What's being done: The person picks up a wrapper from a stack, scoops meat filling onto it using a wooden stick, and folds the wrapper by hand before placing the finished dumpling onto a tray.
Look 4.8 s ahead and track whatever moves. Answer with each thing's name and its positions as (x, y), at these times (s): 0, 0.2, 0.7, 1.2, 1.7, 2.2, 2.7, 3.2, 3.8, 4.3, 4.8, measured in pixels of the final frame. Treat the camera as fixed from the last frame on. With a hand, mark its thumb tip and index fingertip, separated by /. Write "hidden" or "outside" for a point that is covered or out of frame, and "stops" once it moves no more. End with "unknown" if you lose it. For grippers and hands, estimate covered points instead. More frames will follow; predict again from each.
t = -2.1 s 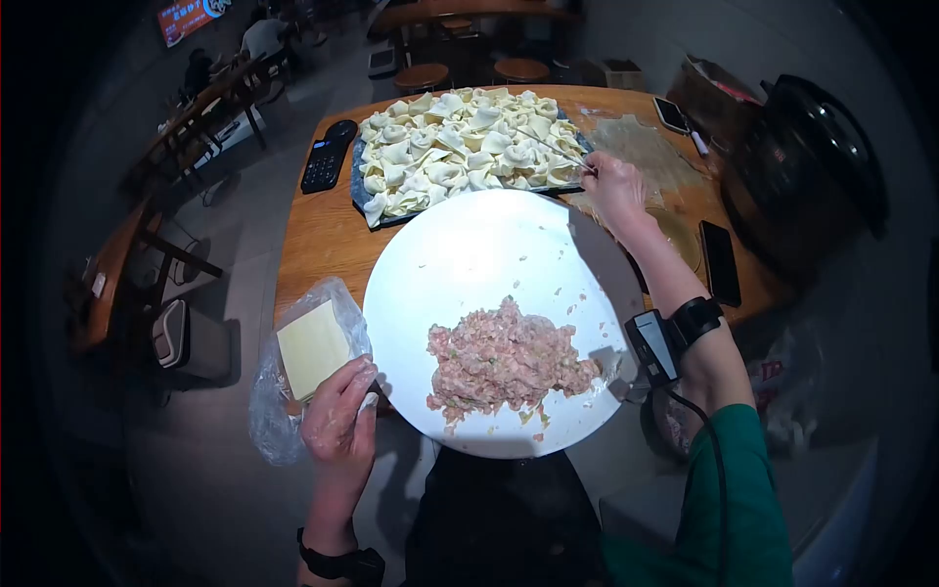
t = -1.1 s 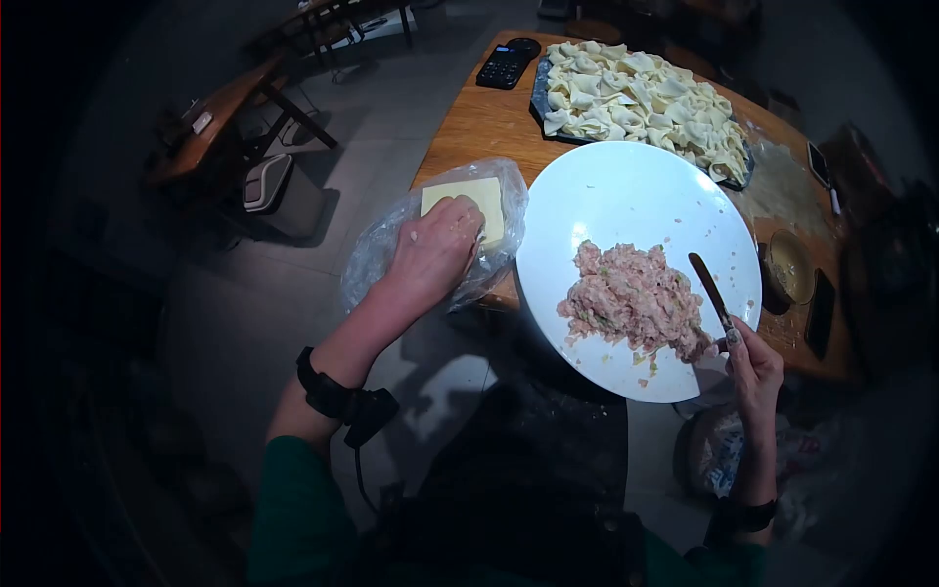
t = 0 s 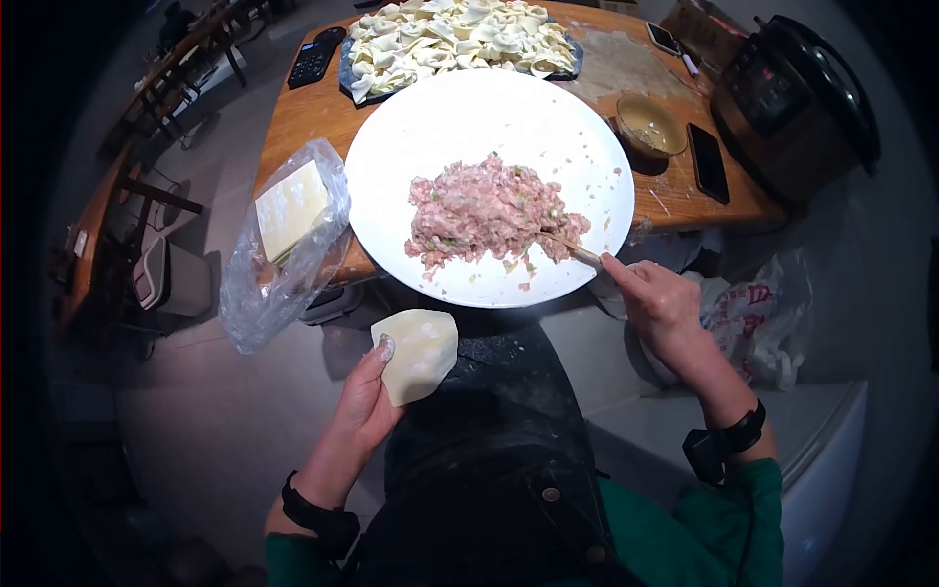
flat wooden stick: (581, 254) (567, 262) (579, 277) (518, 290) (485, 332) (484, 332) (512, 296) (574, 221) (517, 194) (500, 211) (428, 275)
square dumpling wrapper: (417, 354) (463, 349) (479, 341) (470, 339) (448, 345) (419, 314) (397, 279) (391, 256) (440, 256) (451, 259) (470, 257)
left hand: (385, 339)/(410, 327) (430, 332)/(461, 324) (445, 314)/(482, 301) (434, 316)/(471, 301) (407, 329)/(447, 312) (358, 314)/(403, 284) (289, 274)/(368, 211) (347, 235)/(358, 206) (425, 235)/(436, 216) (401, 239)/(419, 210) (449, 268)/(459, 238)
right hand: (631, 284)/(608, 261) (624, 297)/(601, 274) (639, 320)/(618, 292) (584, 327)/(555, 300) (569, 364)/(526, 343) (558, 350)/(525, 324) (523, 308)/(467, 292) (617, 244)/(602, 221) (581, 216)/(572, 219) (460, 302)/(472, 259) (490, 248)/(475, 224)

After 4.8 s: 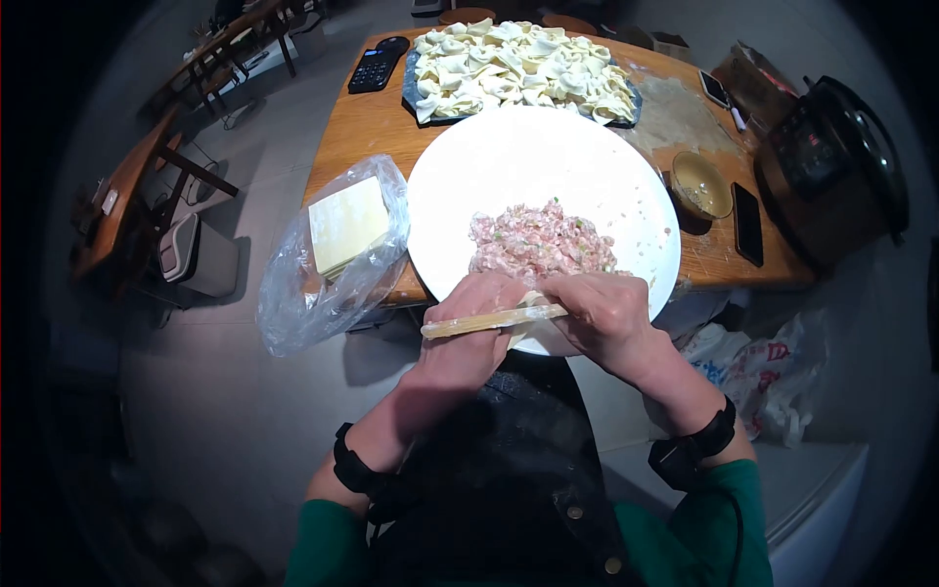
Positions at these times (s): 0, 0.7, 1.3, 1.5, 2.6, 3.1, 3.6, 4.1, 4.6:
flat wooden stick: (491, 320) (570, 91) (616, 272) (636, 298) (635, 306) (635, 299) (563, 372) (534, 377) (573, 356)
square dumpling wrapper: (528, 304) (597, 112) hidden hidden hidden hidden hidden hidden hidden
square dumpling wrapper: (348, 225) (348, 225) (355, 215) (365, 215) (456, 387) (510, 389) (530, 389) (511, 368) (483, 330)
left hand: (509, 314)/(524, 287) (349, 252)/(362, 221) (355, 238)/(351, 226) (341, 228)/(336, 216) (431, 369)/(456, 359) (488, 367)/(512, 364) (507, 363)/(544, 352) (467, 353)/(509, 333) (430, 330)/(459, 273)
right hand: (552, 301)/(545, 280) (593, 114)/(598, 108) (652, 310)/(639, 284) (668, 339)/(655, 313) (678, 341)/(664, 322) (676, 337)/(664, 315) (628, 408)/(602, 385) (596, 404)/(570, 367) (582, 378)/(551, 355)

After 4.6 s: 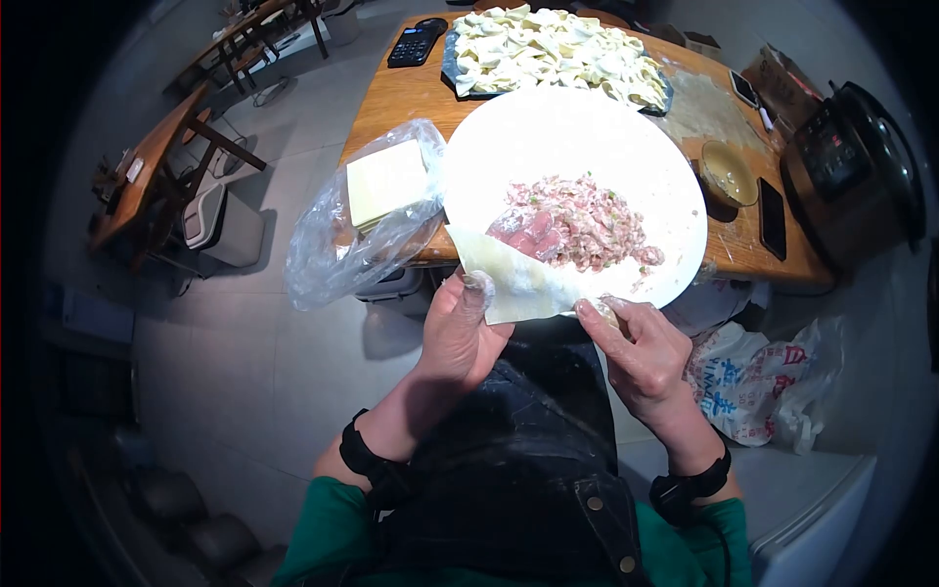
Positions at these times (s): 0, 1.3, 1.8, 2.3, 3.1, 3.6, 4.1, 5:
flat wooden stick: (605, 311) (591, 260) (511, 274) (614, 35) (674, 270) (666, 267) (643, 303) (585, 342)
square dumpling wrapper: (516, 282) (525, 261) (540, 255) (556, 38) hidden hidden hidden hidden
square dumpling wrapper: (387, 182) (387, 182) (387, 182) (387, 182) (351, 155) (438, 309) (545, 349) (529, 338)
left hand: (469, 267)/(497, 223) (489, 231)/(509, 208) (527, 270)/(527, 237) (411, 203)/(419, 168) (312, 154)/(334, 138) (410, 293)/(437, 273) (529, 319)/(558, 324) (494, 319)/(538, 311)
right hand: (611, 337)/(584, 305) (563, 328)/(577, 282) (566, 271)/(555, 232) (610, 66)/(616, 65) (716, 320)/(705, 290) (707, 311)/(696, 283) (688, 345)/(671, 316) (644, 373)/(630, 341)

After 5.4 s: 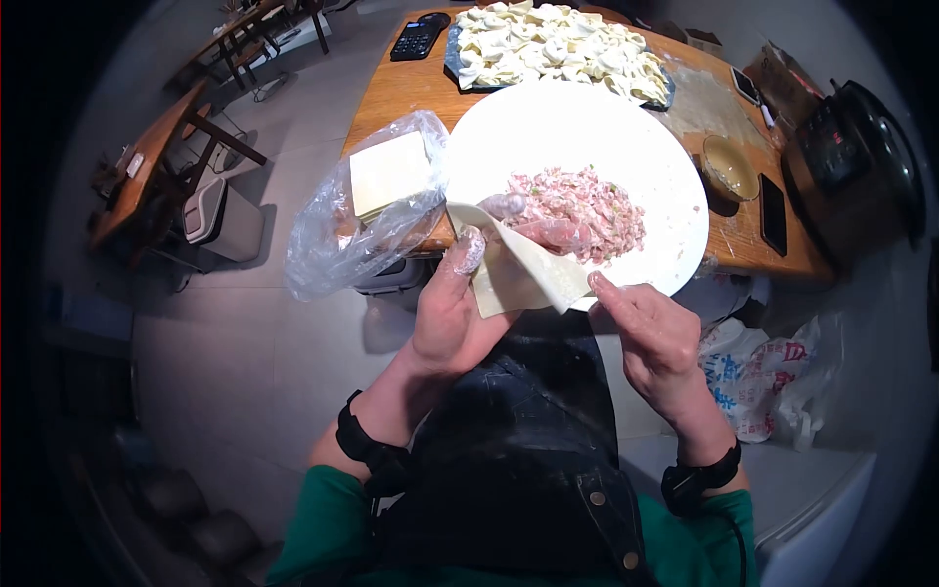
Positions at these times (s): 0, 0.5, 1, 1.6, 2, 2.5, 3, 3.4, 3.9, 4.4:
flat wooden stick: (649, 274) (701, 220) (732, 184) (626, 240) (633, 208) (536, 247) (616, 82) (553, 72) (564, 48) (612, 273)
square dumpling wrapper: (516, 267) (515, 254) (513, 260) (531, 259) (543, 258) (561, 226) (610, 107) (577, 91) hidden hidden
left hand: (467, 231)/(535, 209) (489, 223)/(504, 195) (504, 228)/(510, 211) (512, 224)/(530, 201) (508, 234)/(523, 212) (496, 275)/(508, 238) (501, 302)/(518, 285) (490, 303)/(519, 288) (384, 186)/(387, 169) (400, 188)/(405, 180)
right hand: (613, 326)/(585, 280) (596, 321)/(582, 287) (765, 206)/(758, 198) (593, 301)/(603, 270) (575, 263)/(581, 234) (597, 230)/(601, 225) (636, 103)/(632, 98) (578, 76)/(577, 71) (584, 70)/(582, 61) (658, 311)/(643, 281)

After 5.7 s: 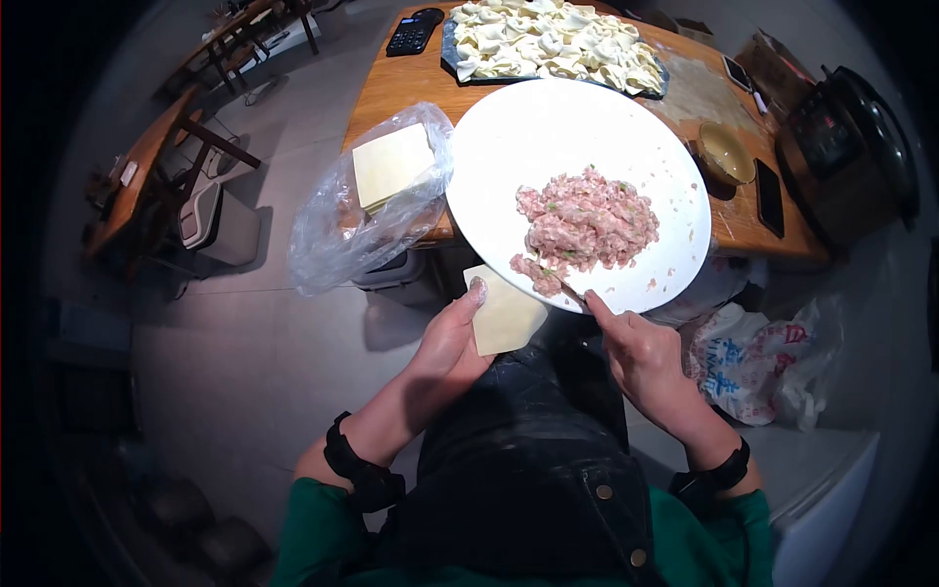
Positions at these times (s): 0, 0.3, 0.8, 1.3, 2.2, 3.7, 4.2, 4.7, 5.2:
flat wooden stick: (569, 289) (542, 312) (554, 322) (569, 266) hidden (572, 180) (566, 209) (590, 21) (608, 157)
square dumpling wrapper: (503, 311) (506, 318) (504, 325) (526, 249) (524, 217) (540, 210) (561, 222) (551, 58) hidden
left hand: (480, 282)/(514, 279) (479, 289)/(516, 283) (476, 302)/(506, 293) (461, 227)/(513, 215) (485, 185)/(500, 156) (500, 178)/(510, 157) (538, 208)/(540, 182) (486, 190)/(497, 153) (393, 180)/(393, 176)
right hand: (613, 340)/(588, 298) (600, 373)/(570, 331) (614, 369)/(590, 334) (622, 301)/(603, 239) (625, 276)/(619, 247) (548, 264)/(566, 229) (583, 229)/(583, 180) (589, 62)/(590, 62) (642, 203)/(624, 180)

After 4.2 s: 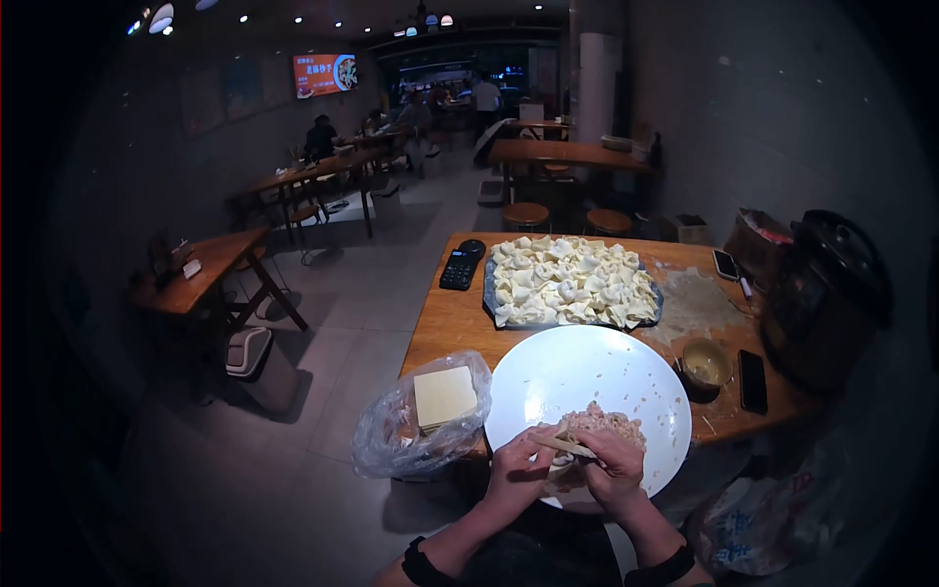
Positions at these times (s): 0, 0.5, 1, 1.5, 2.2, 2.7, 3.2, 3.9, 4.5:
flat wooden stick: (565, 446) (590, 295) (600, 400) (617, 453) (595, 478) (592, 491) (557, 505) (552, 494) (603, 444)
square dumpling wrapper: (563, 452) (564, 325) hidden hidden hidden hidden hidden hidden hidden
square dumpling wrapper: (445, 395) (445, 395) (447, 390) (423, 369) (475, 505) (528, 519) (531, 518) (532, 484) (529, 464)
left hand: (548, 443)/(550, 426) (514, 431)/(523, 407) (447, 409)/(447, 407) (391, 362)/(405, 356) (456, 492)/(471, 488) (512, 503)/(534, 500) (516, 494)/(540, 488) (498, 476)/(527, 464) (515, 452)/(523, 425)
right hand: (577, 457)/(575, 429) (588, 331)/(590, 328) (624, 431)/(612, 416) (649, 485)/(640, 463) (636, 507)/(620, 490) (630, 509)/(610, 492) (605, 536)/(577, 512) (594, 517)/(575, 489) (591, 501)/(569, 481)

